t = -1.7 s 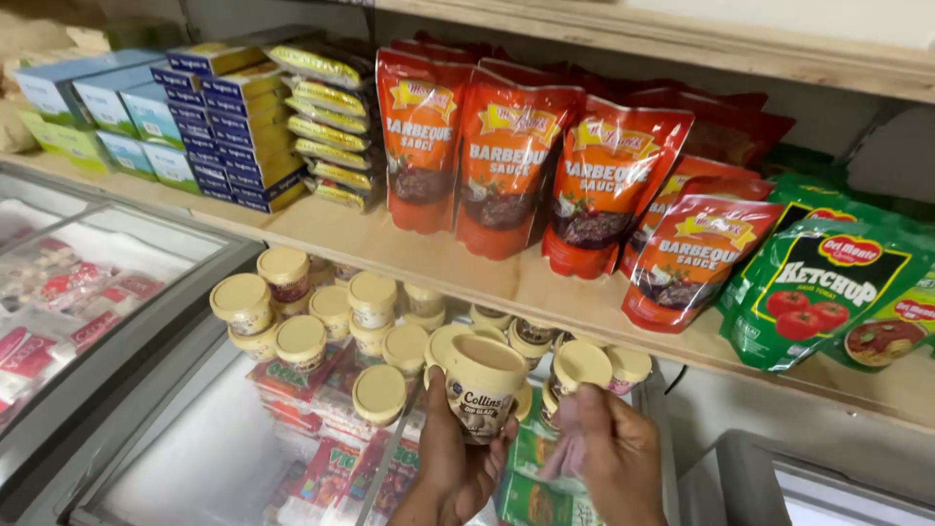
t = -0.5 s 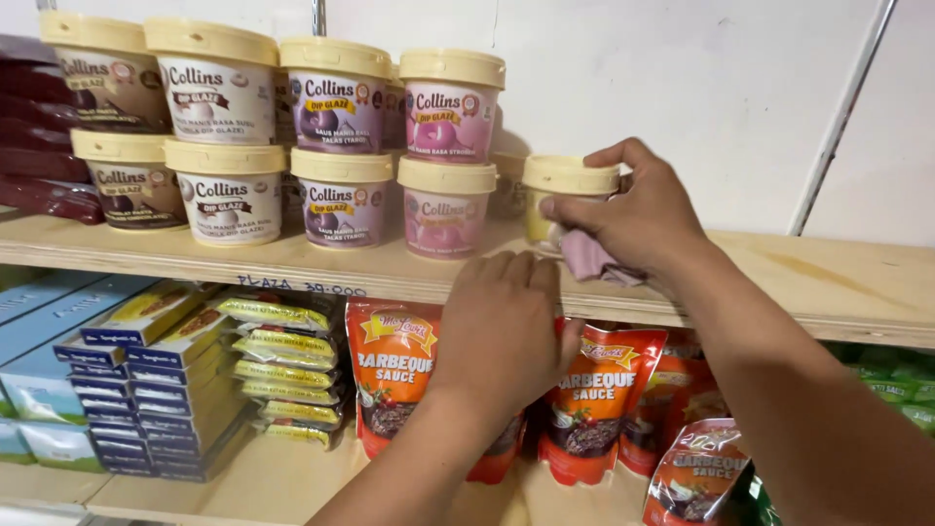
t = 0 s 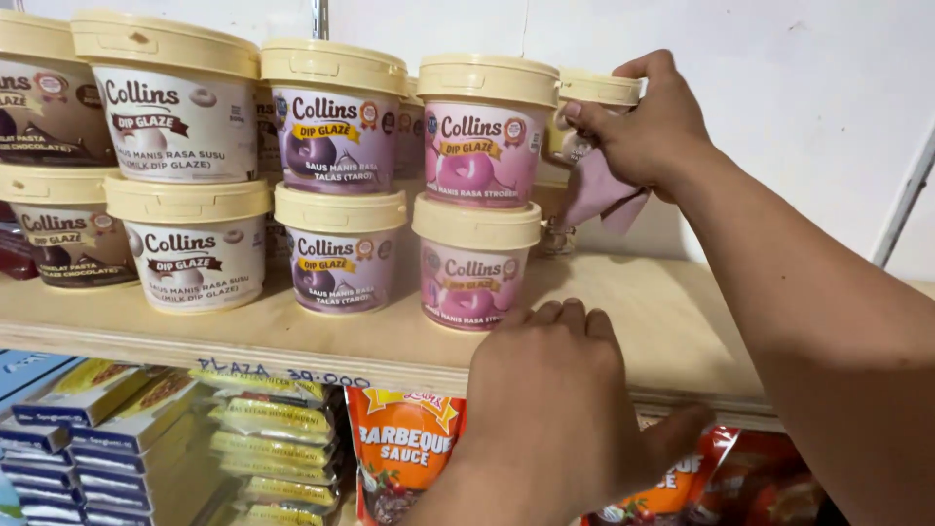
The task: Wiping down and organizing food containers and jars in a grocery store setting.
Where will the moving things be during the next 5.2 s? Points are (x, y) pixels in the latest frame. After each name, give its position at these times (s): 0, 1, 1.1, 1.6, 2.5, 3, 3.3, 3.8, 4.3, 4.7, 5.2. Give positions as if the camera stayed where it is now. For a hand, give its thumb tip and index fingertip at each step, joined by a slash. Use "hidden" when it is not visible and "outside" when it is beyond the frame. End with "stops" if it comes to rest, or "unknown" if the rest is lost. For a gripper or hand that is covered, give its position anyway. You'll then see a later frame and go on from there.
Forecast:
pink cleaning cloth: (602, 193) (603, 252) (599, 254) (619, 215) outside outside outside hidden hidden hidden hidden
cream Collins glaze tub: (590, 117) (571, 135) (571, 135) (571, 135) hidden hidden hidden hidden hidden hidden hidden
left hand: (691, 426)/(571, 360) (700, 417)/(595, 357) (701, 415)/(597, 358) (693, 405)/(590, 353) outside outside outside outside outside outside outside
right hand: (573, 118)/(621, 86) (557, 198)/(597, 159) (565, 201)/(587, 181) (660, 171)/(660, 179) outside outside outside outside outside outside outside

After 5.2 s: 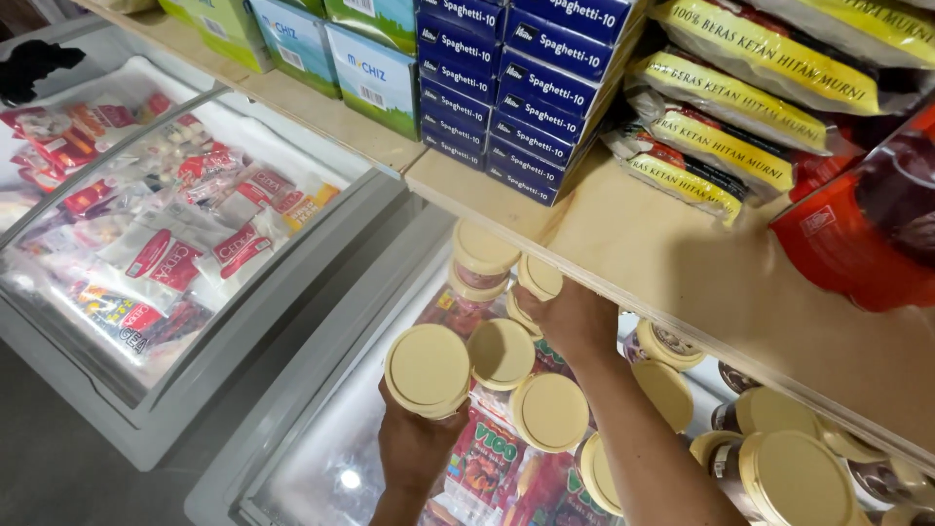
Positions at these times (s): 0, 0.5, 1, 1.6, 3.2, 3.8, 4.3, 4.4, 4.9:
cream Collins glaze tub: (427, 371) (431, 364) (429, 368) (430, 366) outside outside outside outside outside
yellow glaze tub: (544, 278) (555, 275) (558, 271) (570, 281) outside outside stops
yellow glaze tub: (526, 310) (536, 303) (540, 304) (551, 311) outside outside stops
left hand: (467, 396)/(410, 362) (473, 392)/(424, 361) (474, 395)/(421, 367) (473, 396)/(445, 372) outside outside outside outside outside
right hand: (515, 291)/(555, 254) (509, 315)/(545, 268) (529, 333)/(567, 270) (542, 339)/(549, 289) outside outside outside outside outside

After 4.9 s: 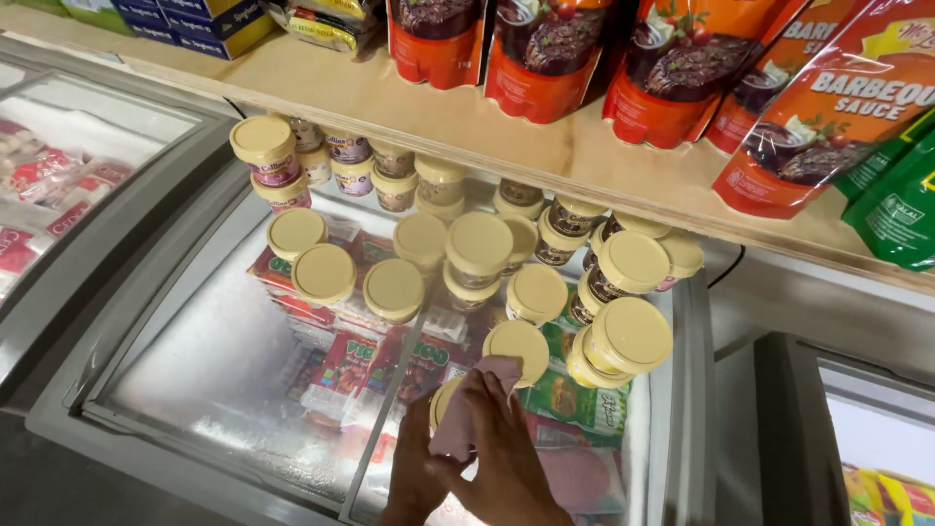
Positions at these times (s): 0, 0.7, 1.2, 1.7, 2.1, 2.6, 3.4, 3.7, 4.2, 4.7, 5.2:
pink cleaning cloth: (470, 409) (471, 443) (476, 413) (469, 401) (438, 438) hidden hidden hidden (501, 372) (598, 349) (589, 469)
cream Collins glaze tub: (456, 413) (456, 414) (456, 427) (453, 432) (458, 432) (461, 434) (468, 410) (484, 404) (514, 412) (558, 424) (512, 352)
left hand: (472, 444)/(443, 390) (463, 432)/(440, 390) (473, 442)/(445, 399) (466, 438)/(447, 401) (453, 434)/(446, 403) (477, 440)/(447, 397) (473, 425)/(457, 392) (499, 422)/(476, 379) (560, 437)/(538, 391) (598, 489)/(553, 375) (567, 384)/(533, 328)
right hand: (444, 452)/(473, 396) (463, 464)/(460, 433) (445, 444)/(465, 396) (462, 420)/(466, 399) (438, 432)/(438, 421) (472, 432)/(472, 408) (439, 436)/(450, 407) (468, 420)/(469, 370) (515, 420)/(481, 384) (605, 300)/(562, 310) (626, 446)/(601, 349)

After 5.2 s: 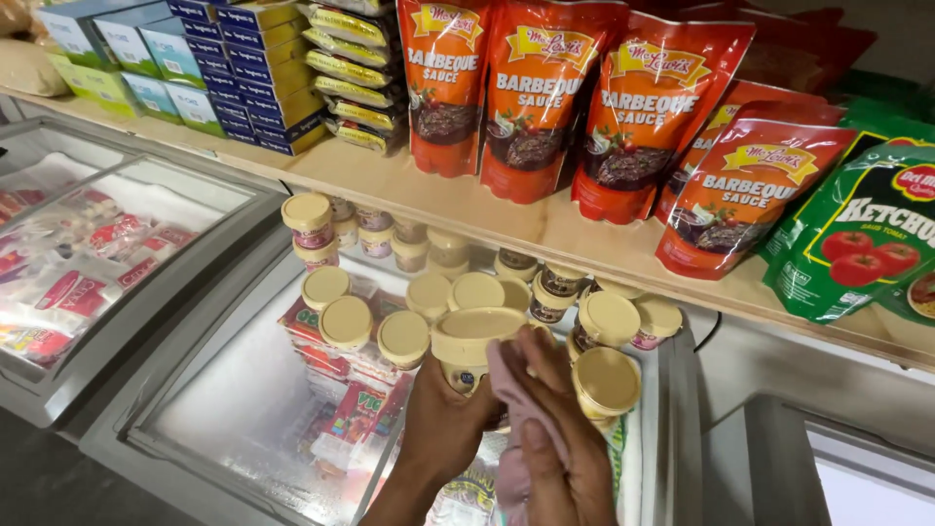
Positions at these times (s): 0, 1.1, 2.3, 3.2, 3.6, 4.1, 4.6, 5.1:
pink cleaning cloth: (519, 424) (559, 295) (594, 280) (535, 353) (556, 380) (678, 105) outside outside
cream Collins glaze tub: (476, 351) (510, 359) (556, 346) (527, 314) (526, 274) outside outside outside
left hand: (512, 372)/(495, 336) (526, 395)/(521, 348) (586, 405)/(557, 324) (556, 352)/(511, 306) (558, 300)/(489, 255) (666, 16)/outside outside outside
right hand: (541, 404)/(533, 343) (590, 335)/(548, 306) (631, 339)/(583, 310) (557, 377)/(550, 329) (588, 319)/(570, 288) outside outside outside

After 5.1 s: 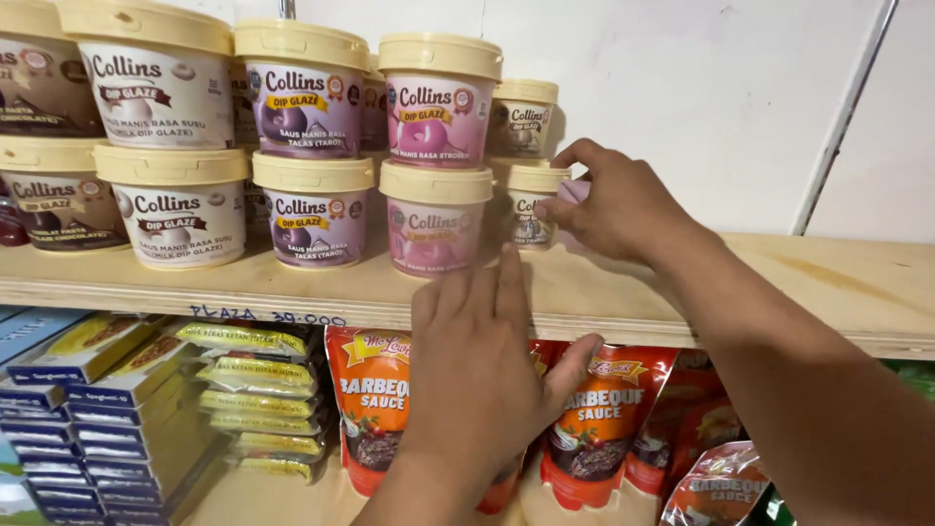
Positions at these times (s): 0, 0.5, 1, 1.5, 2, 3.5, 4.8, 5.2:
pink cleaning cloth: (574, 194) (565, 205) (557, 203) (603, 195) outside outside outside outside
left hand: (596, 340)/(506, 248) (584, 337)/(498, 243) (584, 336)/(501, 249) (575, 345)/(509, 256) outside outside unknown
right hand: (540, 212)/(561, 167) (523, 214)/(561, 145) (515, 202)/(540, 175) (602, 194)/(613, 164) (668, 517)/outside outside outside outside

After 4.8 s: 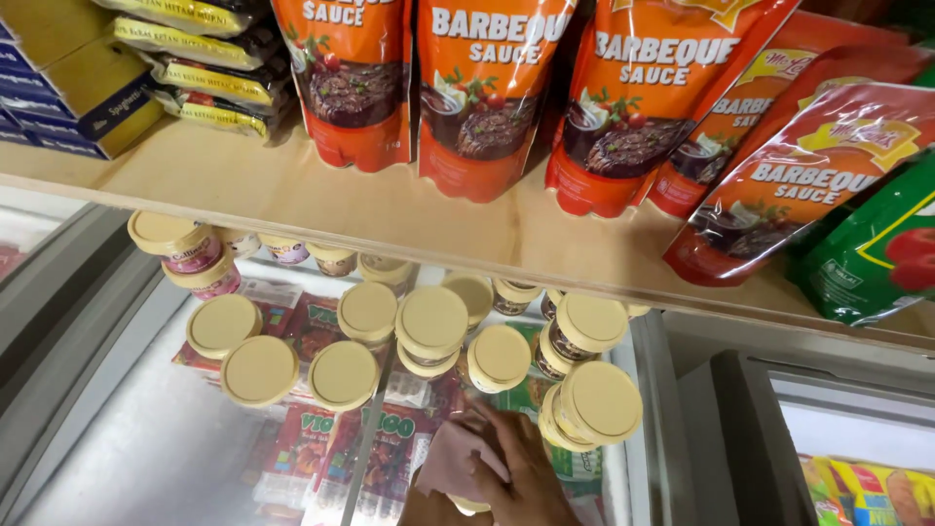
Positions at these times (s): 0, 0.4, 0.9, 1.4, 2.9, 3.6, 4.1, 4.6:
pink cleaning cloth: (460, 460) (468, 445) (525, 494) (522, 516) outside (691, 445) (647, 398) (633, 485)
cream Collins glaze tub: hidden hidden hidden (518, 519) (563, 516) outside outside (556, 475)
right hand: (468, 470)/(479, 405) (464, 445)/(461, 407) (517, 496)/(522, 456) outside outside/(566, 508) (778, 460)/(731, 390) (755, 451)/(675, 416) (759, 523)/(714, 447)

